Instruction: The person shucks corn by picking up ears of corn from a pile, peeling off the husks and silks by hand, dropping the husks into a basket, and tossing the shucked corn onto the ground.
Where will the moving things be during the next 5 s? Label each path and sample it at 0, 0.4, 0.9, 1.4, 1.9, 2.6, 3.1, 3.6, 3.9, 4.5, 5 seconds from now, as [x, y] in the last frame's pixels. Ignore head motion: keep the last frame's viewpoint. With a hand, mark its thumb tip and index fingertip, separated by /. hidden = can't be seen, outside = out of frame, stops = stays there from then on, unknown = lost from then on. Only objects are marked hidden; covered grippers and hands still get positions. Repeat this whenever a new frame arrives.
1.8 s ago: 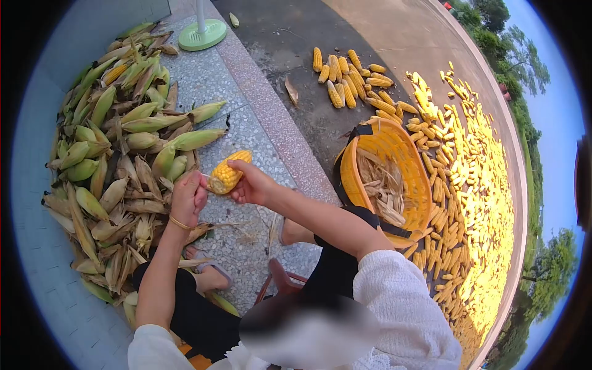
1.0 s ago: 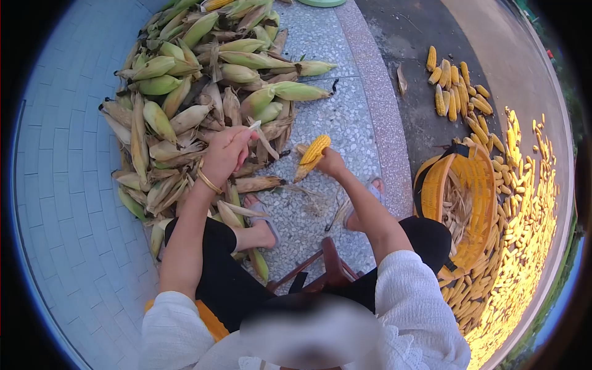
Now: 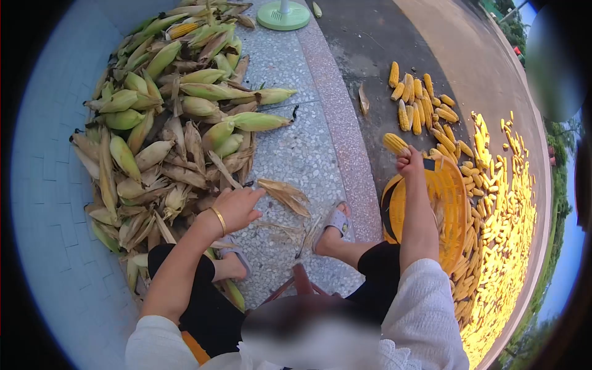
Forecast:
small shucked yellow corn ear: [396, 144] [464, 137] hidden hidden hidden hidden hidden hidden hidden hidden hidden
brown-husked corn ear with patchy kernels: [183, 176] [183, 176] [181, 176] [231, 196] [281, 204] [265, 181] [248, 196] [239, 191] [195, 172] [242, 172] [272, 133]
bunch of dry brown husks: hidden hidden hidden hidden hidden hidden hidden hidden [226, 218] [281, 243] [273, 232]
left hand: [258, 215]/[260, 193] [244, 224]/[242, 208] [215, 210]/[212, 195] [237, 215]/[239, 178] [288, 189]/[289, 171] [267, 161]/[266, 159] [231, 145]/[235, 143] [214, 134]/[219, 131] [169, 136]/[175, 135] [229, 136]/[229, 142] [240, 147]/[244, 162]
right hand: [410, 145]/[404, 148] [395, 110]/[390, 113] [195, 183]/[201, 184] [237, 195]/[244, 189] [293, 174]/[295, 177] [282, 159]/[278, 157] [257, 167]/[262, 170] [234, 163]/[228, 172] [246, 230]/[239, 223] [252, 196]/[265, 176] [258, 179]/[257, 164]

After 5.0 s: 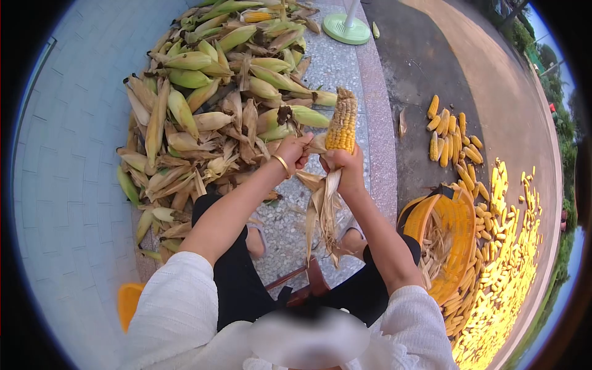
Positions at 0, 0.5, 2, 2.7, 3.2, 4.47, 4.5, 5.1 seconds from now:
brown-husked corn ear with patchy kernels: [342, 123] [387, 126] [547, 190] hidden hidden hidden hidden hidden
green-husked corn ear: [182, 113] [182, 113] [182, 113] [182, 113] [182, 113] [316, 187] [314, 185] [300, 163]
bunch of dry brown husks: [321, 203] [340, 174] [315, 212] [462, 223] hidden hidden hidden hidden
left hand: [308, 129]/[308, 141] [302, 137]/[301, 149] [322, 196]/[319, 182] [334, 189]/[331, 168] [277, 140]/[274, 127] [342, 167]/[345, 153] [341, 167]/[343, 154] [311, 124]/[316, 120]
right hand: [329, 153]/[328, 143] [372, 125]/[373, 118] [535, 192]/[525, 187] [462, 218]/[471, 208] [311, 148]/[312, 137] [348, 160]/[343, 165] [346, 160]/[344, 164] [341, 141]/[337, 144]

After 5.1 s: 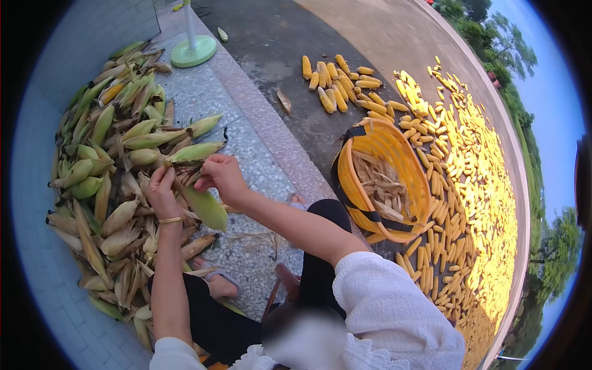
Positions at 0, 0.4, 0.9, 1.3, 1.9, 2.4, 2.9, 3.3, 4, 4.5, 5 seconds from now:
green-husked corn ear: [202, 202] [215, 212] [164, 215] [143, 228] [195, 160] [189, 187] [193, 214] [216, 199] [230, 204] [179, 173] [155, 178]
bunch of green husks: hidden hidden [212, 224] [217, 225] [240, 237] [251, 250] [213, 195] [381, 144] [380, 171] [379, 190] [379, 190]
whitish inner husk: hidden hidden hidden hidden hidden hidden hidden hidden [200, 246] [171, 234] [398, 188]
left hand: [174, 170]/[176, 164] [163, 167]/[169, 168] [119, 211]/[121, 205] [94, 226]/[96, 221] [128, 182]/[139, 177] [182, 187]/[174, 180] [195, 212]/[187, 192] [223, 206]/[207, 186] [226, 213]/[226, 204] [158, 168]/[173, 170] [128, 180]/[148, 174]
right hand: [202, 167]/[201, 172] [177, 178]/[177, 181] [222, 250]/[227, 252] [235, 253]/[230, 245] [201, 211]/[204, 206] [208, 231]/[215, 220] [232, 226]/[230, 219] [396, 158]/[397, 137] [236, 180]/[234, 171] [236, 193]/[236, 186] [413, 180]/[415, 160]

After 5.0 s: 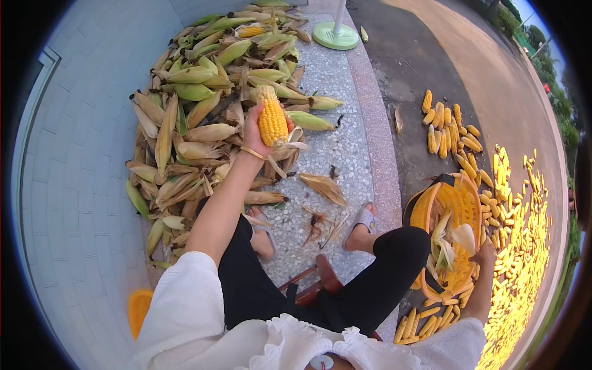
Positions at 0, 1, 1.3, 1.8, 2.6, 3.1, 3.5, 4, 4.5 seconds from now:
green-husked corn ear: [271, 118] [323, 191] [403, 182] hidden hidden hidden hidden hidden hidden
large brown-husked corn ear: [256, 131] [256, 131] [256, 131] [255, 130] [253, 127] [306, 122] [319, 162] [333, 153] [319, 156]
whitish inner husk: [465, 239] [441, 266] stops
left hand: [261, 102]/[281, 108] [329, 197]/[336, 182] [327, 161]/[326, 148] [266, 123]/[266, 116] [218, 117]/[219, 112] [273, 121]/[278, 126] [330, 151]/[322, 134] [337, 163]/[334, 149] [320, 119]/[322, 119]
right hand: [473, 243]/[484, 228] [347, 203]/[352, 169] [416, 190]/[424, 198] [426, 145]/[427, 152] [249, 122]/[257, 115] [334, 132]/[338, 123] [347, 146]/[347, 137] [340, 148]/[342, 148] [340, 134]/[335, 135]

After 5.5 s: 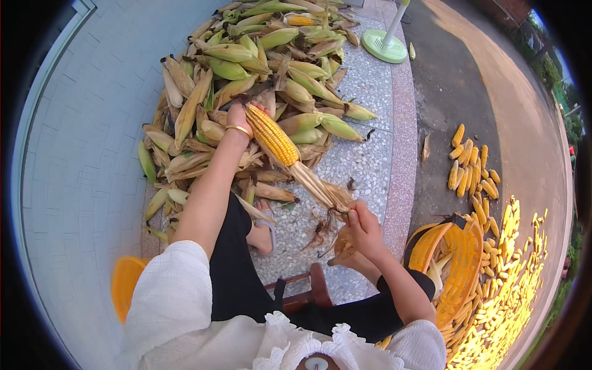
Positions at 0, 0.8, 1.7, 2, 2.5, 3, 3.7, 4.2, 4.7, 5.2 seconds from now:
large brown-husked corn ear: [273, 136] [348, 129] [346, 173] [358, 206] [361, 201] [326, 144] [336, 155] [400, 184] [516, 226] hidden
dry golden-brown corn husk: [341, 199] [341, 199] [341, 199] [341, 199] [341, 199] [341, 199] [341, 199] [341, 199] [341, 199] [329, 190]
broad dry tan husk leaf: [344, 242] [322, 210] stops
long brown husk with dark silk: [321, 189] [345, 218] [389, 181] [451, 247] [390, 224] [354, 179] [461, 248] [454, 257] stops
left hand: [245, 99]/[251, 103] [310, 104]/[320, 113] [358, 168]/[358, 169] [366, 208]/[371, 197] [371, 190]/[373, 194] [323, 123]/[338, 135] [340, 135]/[347, 143] [384, 167]/[382, 161] [354, 145]/[352, 139] [307, 128]/[312, 125]
right hand: [350, 210]/[348, 213] [342, 171]/[346, 162] [421, 221]/[424, 212] [475, 275]/[480, 268] [408, 206]/[409, 180] [426, 206]/[425, 211] [494, 265]/[506, 257] [408, 187]/[397, 190] [505, 195]/[500, 196] [329, 203]/[340, 179]

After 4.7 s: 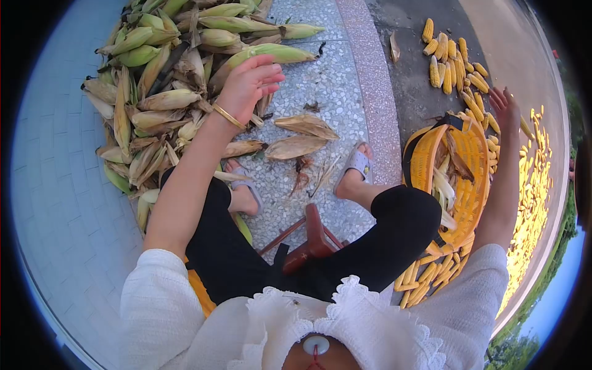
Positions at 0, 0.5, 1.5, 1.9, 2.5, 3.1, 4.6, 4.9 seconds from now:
pale tan-husked corn ear: [169, 100] [169, 100] [169, 100] [169, 100] [160, 99] [229, 114] [246, 109] [188, 103]
dry golden-brown corn husk: [307, 126] [291, 120] [461, 184] hidden hidden hidden hidden hidden
broad dry tan husk leaf: [295, 147] [295, 147] [457, 188] hidden hidden hidden hidden hidden
left hand: [274, 65]/[275, 60] [208, 74]/[218, 66] [236, 88]/[241, 76] [154, 82]/[154, 73] [118, 116]/[119, 110] [223, 90]/[222, 78] [229, 45]/[245, 55] [156, 74]/[171, 75]
right hand: [505, 89]/[498, 90] [297, 138]/[301, 107] [466, 196]/[472, 184] [322, 101]/[331, 101] [173, 108]/[169, 91] [224, 136]/[241, 106] [252, 77]/[246, 84] [255, 176]/[248, 179]

